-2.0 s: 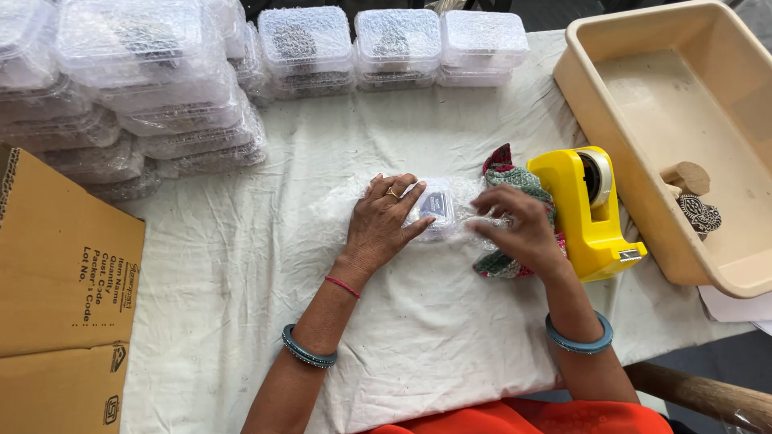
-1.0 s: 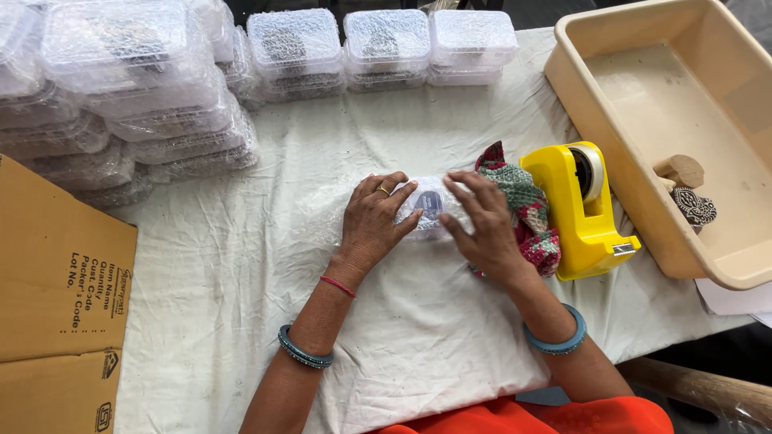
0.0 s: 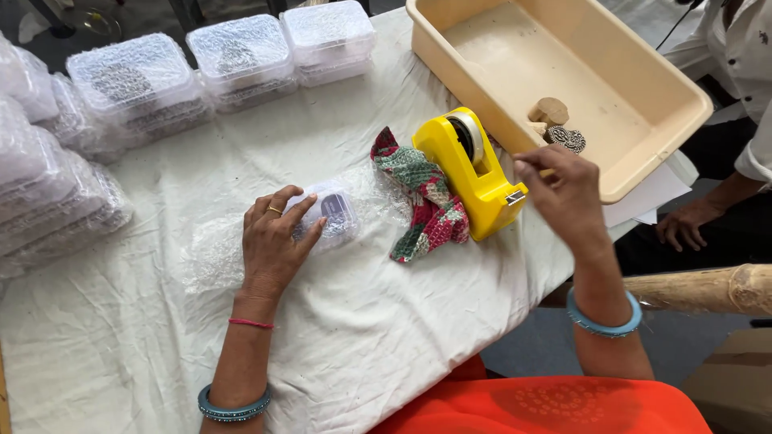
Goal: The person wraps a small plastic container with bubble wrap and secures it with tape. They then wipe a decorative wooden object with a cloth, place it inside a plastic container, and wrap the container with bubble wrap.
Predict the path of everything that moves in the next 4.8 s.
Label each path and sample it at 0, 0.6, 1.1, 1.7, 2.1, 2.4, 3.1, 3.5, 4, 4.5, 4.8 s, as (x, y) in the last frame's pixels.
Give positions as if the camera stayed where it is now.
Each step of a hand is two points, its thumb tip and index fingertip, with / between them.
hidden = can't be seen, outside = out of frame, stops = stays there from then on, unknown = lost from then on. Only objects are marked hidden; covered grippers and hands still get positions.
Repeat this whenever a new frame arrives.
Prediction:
strip of clear tape: hidden (496, 171) (516, 176) (522, 224) (439, 236) (344, 250) (322, 214) (324, 217) (324, 216) (321, 212) hidden
left hand: (324, 223)/(314, 200) (324, 223)/(313, 201) (323, 220)/(312, 199) (331, 230)/(312, 200) (334, 220)/(323, 199) (330, 215)/(321, 197) (325, 213)/(319, 198) (316, 207)/(320, 197) (317, 217)/(319, 196) (326, 223)/(315, 194) (327, 223)/(315, 193)
right hand: (518, 162)/(516, 155) (506, 182)/(508, 186) (547, 198)/(543, 210) (526, 228)/(525, 235) (476, 246)/(477, 242) (349, 264)/(354, 256) (346, 218)/(325, 207) (354, 224)/(325, 217) (360, 220)/(323, 215) (356, 218)/(324, 217) (364, 191)/(324, 196)

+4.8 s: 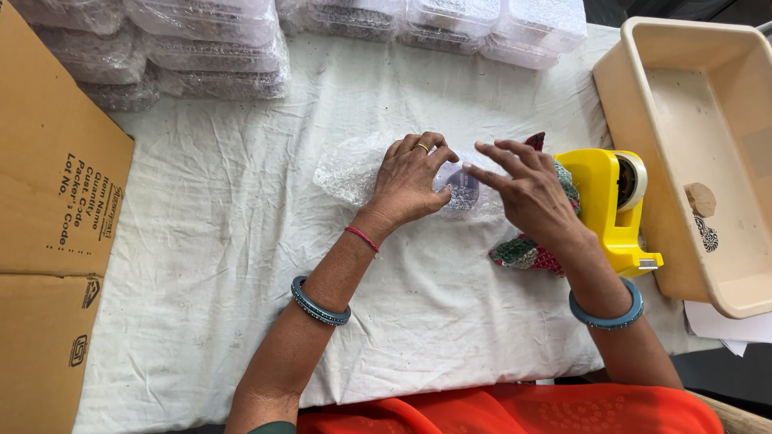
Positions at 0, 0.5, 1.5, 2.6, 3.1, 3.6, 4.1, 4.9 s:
small clear plastic container: (445, 184) (448, 183) (449, 179) (450, 180) (435, 179) (428, 178) stops
left hand: (447, 193)/(451, 160) (450, 194)/(451, 170) (450, 191)/(459, 170) (444, 165)/(452, 141) (394, 197)/(379, 117) (365, 136)/(364, 135) (375, 155)/(379, 117) (410, 188)/(397, 158)
right hand: (502, 183)/(466, 168) (510, 166)/(466, 158) (533, 127)/(517, 113) (475, 206)/(478, 174) (448, 191)/(450, 160) (411, 157)/(409, 124) (413, 146)/(411, 141) (422, 163)/(414, 150)

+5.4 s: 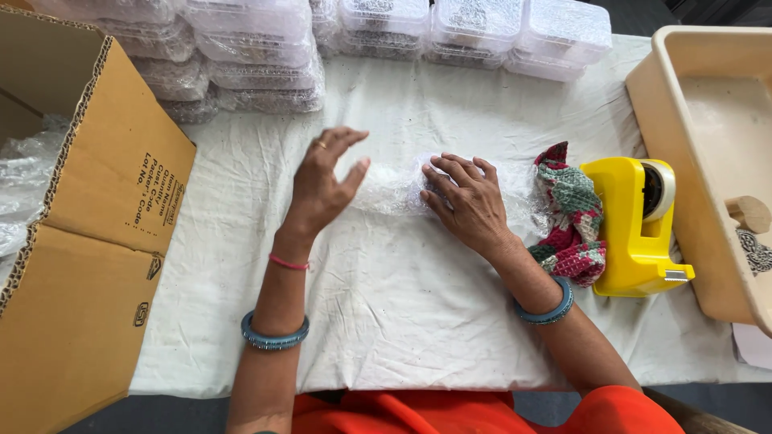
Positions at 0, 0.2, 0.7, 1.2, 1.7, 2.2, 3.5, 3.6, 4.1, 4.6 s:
bubble wrap sheet: (444, 190) (447, 189) (448, 190) (452, 187) (466, 188) (464, 188) (458, 186) (458, 187) (461, 188) (456, 184)
left hand: (367, 156)/(367, 134) (397, 196)/(397, 159) (363, 166)/(344, 154) (377, 163)/(373, 158) (433, 153)/(424, 147) (410, 137)/(422, 132) (413, 165)/(411, 165) (411, 164)/(409, 163) (439, 183)/(444, 170) (446, 184)/(444, 169)
right hand: (424, 194)/(427, 169) (422, 194)/(427, 166) (424, 198)/(414, 178) (426, 195)/(418, 177) (439, 192)/(441, 185) (459, 185)/(454, 181) (461, 188)/(456, 189) stops

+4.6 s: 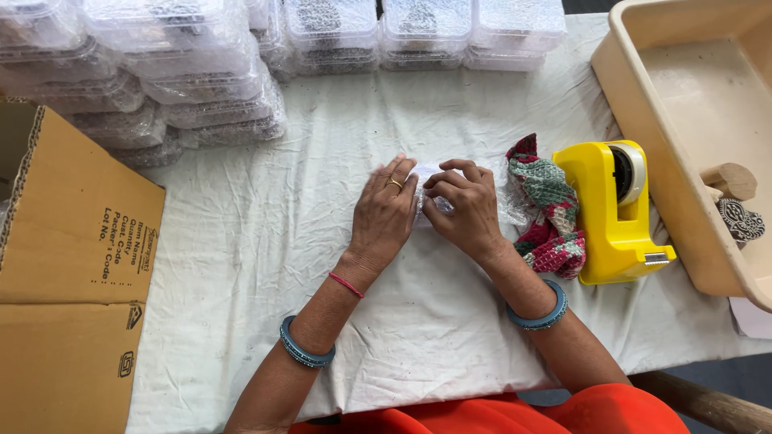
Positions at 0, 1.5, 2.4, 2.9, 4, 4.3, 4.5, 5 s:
small clear plastic container: (417, 194) (433, 193) stops
bubble wrap sheet: (426, 194) (442, 194) (442, 193) stops
left hand: (417, 195)/(412, 181) (417, 198)/(432, 189) (417, 197)/(430, 188) stops
right hand: (429, 199)/(430, 195) (475, 184)/(473, 157) (477, 203)/(477, 187) (480, 196)/(487, 182) (475, 189)/(488, 170) (477, 185)/(486, 172) (481, 182)/(471, 180) (470, 198)/(481, 189)

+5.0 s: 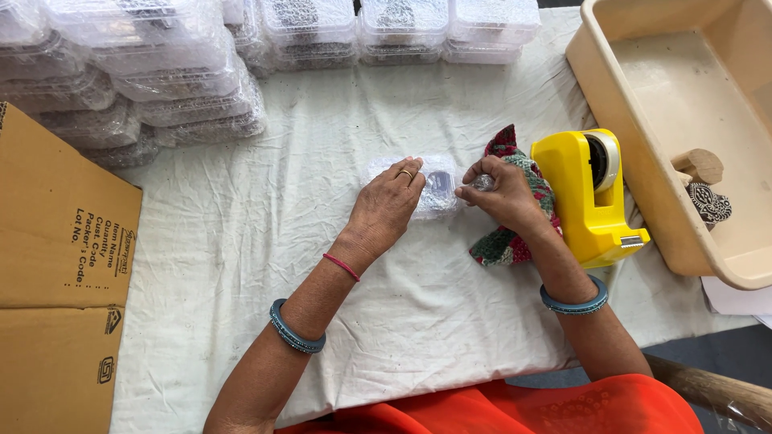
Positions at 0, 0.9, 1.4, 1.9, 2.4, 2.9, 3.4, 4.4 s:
left hand: (404, 195)/(418, 178) (401, 196)/(415, 178) (397, 198)/(427, 176) (395, 194)/(425, 184) (393, 197)/(423, 182) (400, 195)/(427, 185) (402, 189)/(401, 186) (420, 191)/(417, 178)
right hand: (456, 192)/(466, 183) (455, 179)/(443, 169) (436, 180)/(442, 173) (477, 188)/(477, 176) (457, 192)/(460, 174) (450, 194)/(443, 173) (436, 185)/(434, 174) (430, 185)/(430, 178)

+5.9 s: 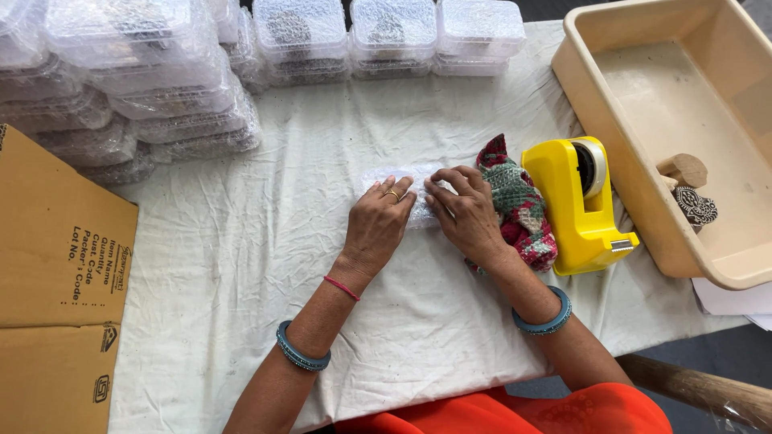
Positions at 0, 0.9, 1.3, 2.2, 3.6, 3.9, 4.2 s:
strip of clear tape: hidden hidden (599, 215) (614, 261) (412, 178) (421, 179) hidden
left hand: (410, 203)/(411, 195) (403, 208)/(412, 196) (402, 209)/(411, 197) (411, 230)/(413, 194) stops
right hand: (428, 200)/(426, 185) (616, 207)/(616, 200) (608, 230)/(603, 232) (614, 267)/(610, 272) (410, 186)/(430, 178) (408, 188)/(444, 168) (426, 176)/(450, 152)

